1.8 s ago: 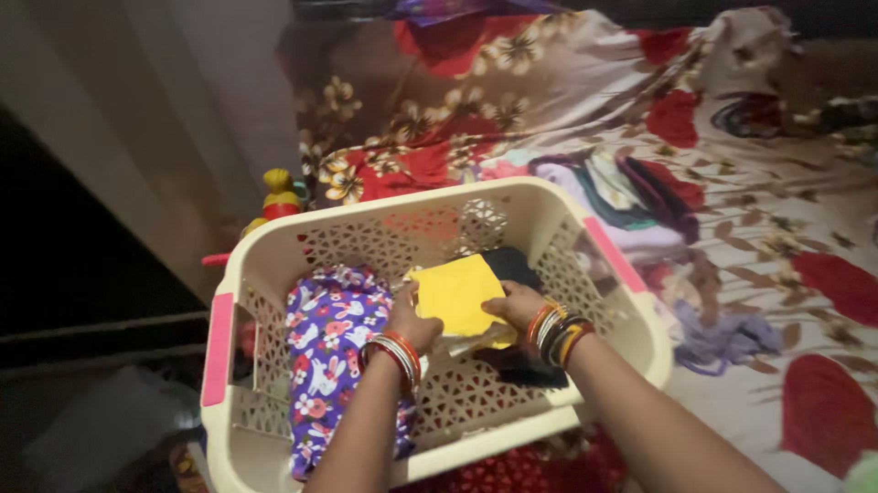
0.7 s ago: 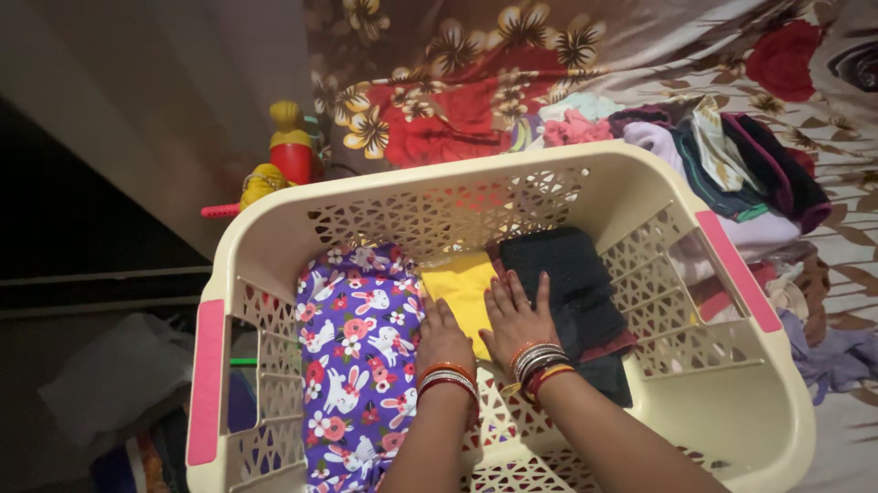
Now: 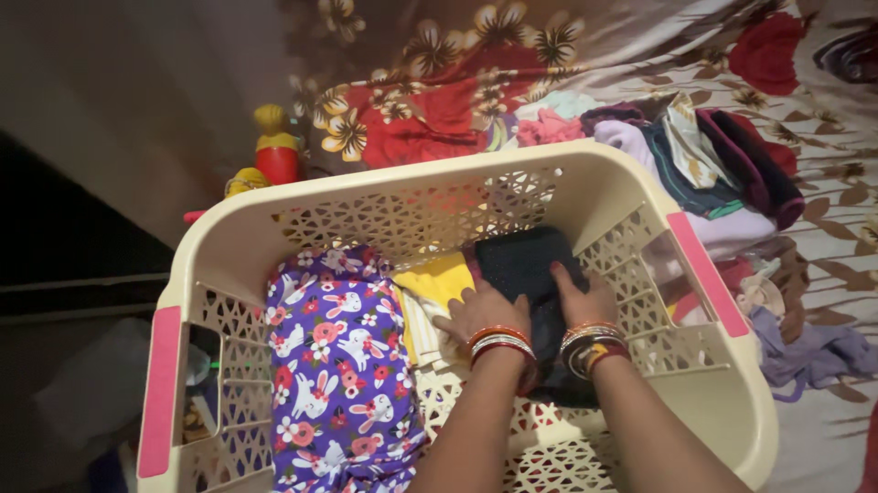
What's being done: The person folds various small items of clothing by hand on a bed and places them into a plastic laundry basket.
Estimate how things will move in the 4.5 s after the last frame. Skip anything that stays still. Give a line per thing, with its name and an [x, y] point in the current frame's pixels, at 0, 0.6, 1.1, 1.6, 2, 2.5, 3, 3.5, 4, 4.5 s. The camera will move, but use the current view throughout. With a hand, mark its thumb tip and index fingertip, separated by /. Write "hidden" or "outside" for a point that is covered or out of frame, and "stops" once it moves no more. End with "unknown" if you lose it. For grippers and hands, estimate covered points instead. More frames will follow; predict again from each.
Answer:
folded black garment: [532, 285] [529, 291] [483, 270] [431, 289] [427, 308] stops
left hand: [522, 303]/[477, 290] [494, 300]/[474, 301] [452, 285]/[419, 256] [452, 314]/[426, 255] [452, 309]/[423, 260] [464, 325]/[432, 279] [645, 323]/[623, 265] outside outside/[826, 487] outside/[836, 460]
right hand: [554, 273]/[582, 278] [542, 283]/[546, 304] [505, 271]/[514, 259] [452, 328]/[441, 257] [448, 349]/[445, 263] [467, 349]/[459, 277] [636, 336]/[638, 273] [862, 484]/outside outside outside

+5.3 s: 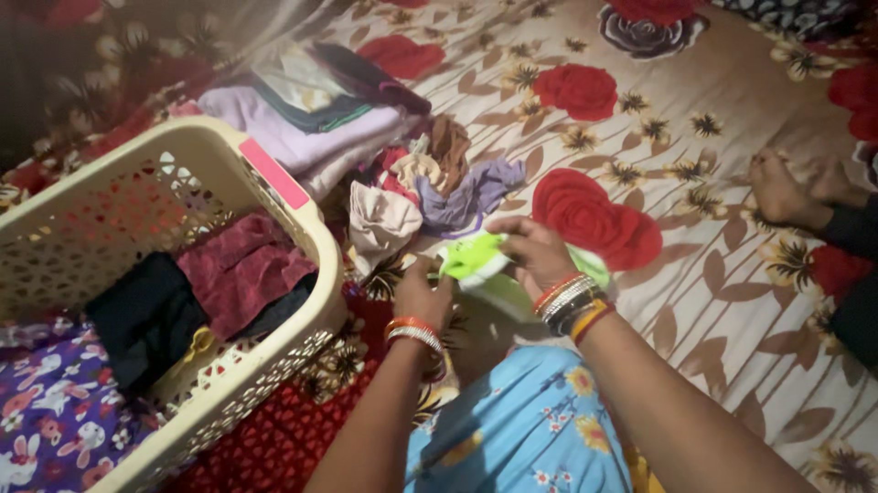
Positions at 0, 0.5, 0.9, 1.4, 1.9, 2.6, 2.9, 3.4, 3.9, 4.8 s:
lime green vest with white trim: [505, 268] [515, 277] [517, 253] [494, 158] [509, 288] [516, 287] [519, 290] [519, 302] [509, 312] [520, 310]
left hand: [451, 281]/[439, 267] [447, 294]/[426, 257] [448, 208]/[434, 200] [463, 196]/[455, 194] [468, 327]/[456, 316] [481, 367]/[494, 317] [475, 305]/[479, 274] [466, 241]/[469, 229] [450, 276]/[439, 249] [453, 253]/[452, 230]
right hand: [504, 245]/[494, 230] [543, 285]/[525, 271] [566, 200]/[559, 190] [577, 145]/[578, 134] [570, 308]/[570, 289] [552, 344]/[549, 279] [562, 284]/[557, 279] [536, 225]/[507, 192] [550, 266]/[545, 255] [534, 240]/[536, 223]

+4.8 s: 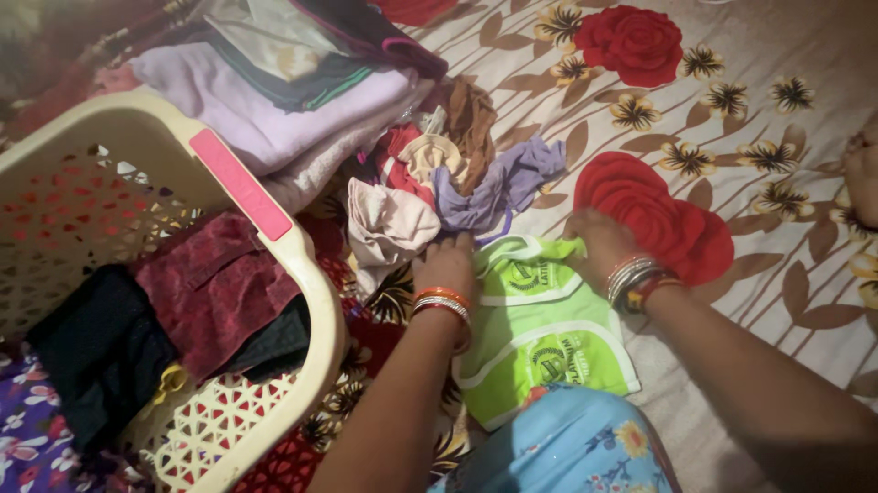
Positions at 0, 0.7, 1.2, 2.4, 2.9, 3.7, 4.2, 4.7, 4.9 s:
lime green vest with white trim: [540, 326] [544, 361] [539, 346] [517, 312] [557, 292] [560, 292] [573, 289] [461, 236] [329, 263]
left hand: [468, 275]/[467, 245] [495, 421]/[498, 403] [484, 360]/[458, 348] [475, 327]/[425, 305] [551, 292]/[541, 273] [581, 332]/[525, 267] [568, 291]/[545, 294] [435, 239]/[398, 216] [297, 295]/[231, 226]
right hand: [567, 259]/[570, 238] [641, 382]/[629, 372] [587, 334]/[609, 323] [514, 355]/[523, 264] [565, 272]/[576, 248] [567, 306]/[567, 260] [603, 265]/[597, 245] [494, 237]/[487, 207] [384, 240]/[418, 166]

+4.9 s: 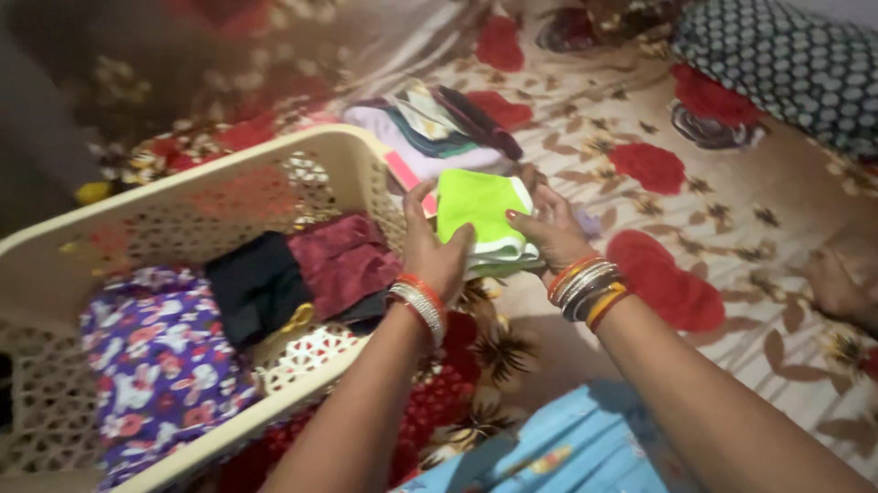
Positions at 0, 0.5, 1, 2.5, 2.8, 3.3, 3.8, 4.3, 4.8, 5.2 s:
lime green vest with white trim: [483, 219] [320, 274] [322, 358] [352, 249] [344, 239] [349, 250] stops
small pale pink garment: [479, 231] [479, 231] [479, 231] [479, 231] [479, 231] [478, 235] [478, 238] [563, 265] [589, 282] [589, 273]
left hand: [466, 230]/[435, 189] [307, 309]/[297, 263] [309, 385]/[296, 341] [351, 291]/[340, 260] [351, 275]/[341, 241] [460, 237]/[455, 193] [503, 287]/[498, 266] [558, 246]/[550, 223] [589, 252]/[576, 244] [593, 229]/[586, 226]
right hand: [512, 216]/[531, 185] [354, 281]/[336, 237] [359, 353]/[333, 320] [388, 272]/[375, 247] [378, 270]/[375, 232] [464, 216]/[464, 204] [535, 297]/[530, 284] [562, 261]/[566, 257] [604, 243]/[604, 254] [640, 263]/[632, 250]

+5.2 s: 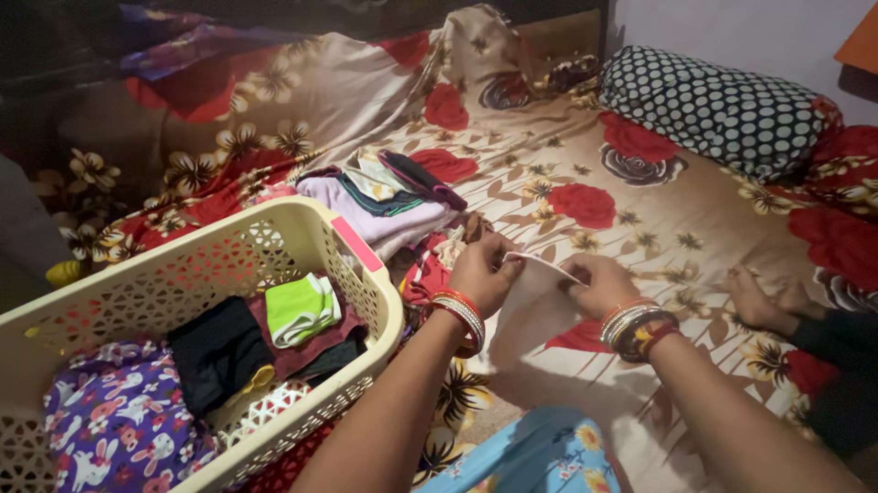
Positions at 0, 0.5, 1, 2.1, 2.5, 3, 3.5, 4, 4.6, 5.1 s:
small pale pink garment: [528, 304] [522, 304] [506, 262] [499, 290] [508, 293] [488, 357] [482, 342] [479, 346] [487, 366] [486, 354]
left hand: [521, 263]/[515, 261] [458, 247]/[452, 253] [504, 247]/[501, 248] [484, 244]/[478, 225] [490, 318]/[489, 305] [484, 405]/[477, 405] [484, 411]/[470, 392] [481, 418]/[469, 416] [487, 438]/[468, 420] [480, 404]/[469, 411]
right hand: [574, 290]/[566, 279] [565, 285]/[570, 283] [513, 245]/[512, 220] [538, 263]/[544, 250] [551, 316]/[544, 303] [520, 380]/[513, 380] [471, 355]/[496, 345] [463, 350]/[465, 348] [523, 398]/[516, 376] [513, 340]/[518, 329]

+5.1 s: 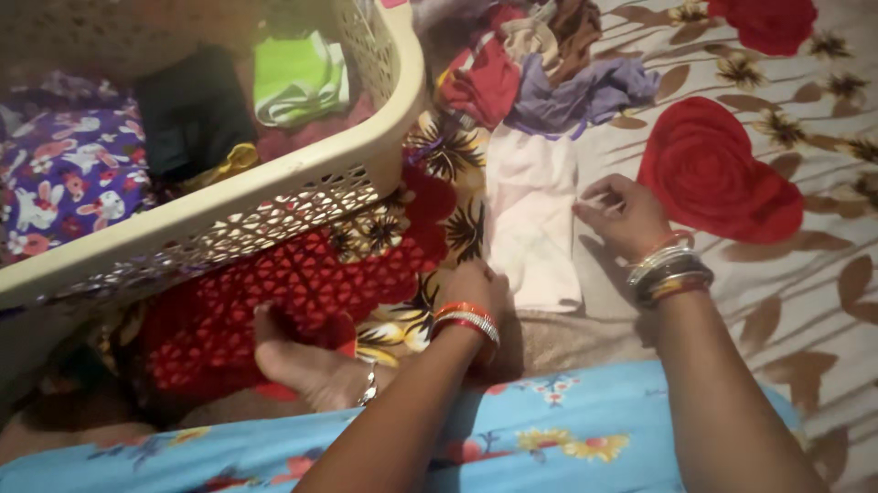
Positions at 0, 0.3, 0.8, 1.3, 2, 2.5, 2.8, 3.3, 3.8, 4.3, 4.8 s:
small pale pink garment: [532, 219] [528, 218] [534, 218] [535, 212] [542, 224] [556, 215] [551, 216] [542, 209] [544, 202] [537, 206] [531, 207]
left hand: [505, 275]/[490, 280] [514, 263]/[487, 265] [497, 279]/[477, 258] [548, 306]/[543, 279] [576, 331]/[571, 309] [553, 188]/[553, 184] [541, 173]/[539, 162] [560, 238]/[557, 198] [570, 249]/[558, 202] [540, 205]/[526, 156] [533, 208]/[503, 159]
right hand: [574, 209]/[586, 198] [540, 236]/[535, 226] [556, 238]/[550, 232] [553, 200]/[540, 184] [546, 190]/[529, 185] [597, 153]/[568, 151] [562, 204]/[569, 161] [574, 201]/[590, 166] [584, 187]/[602, 170] [553, 227]/[551, 172] [547, 239]/[558, 179]

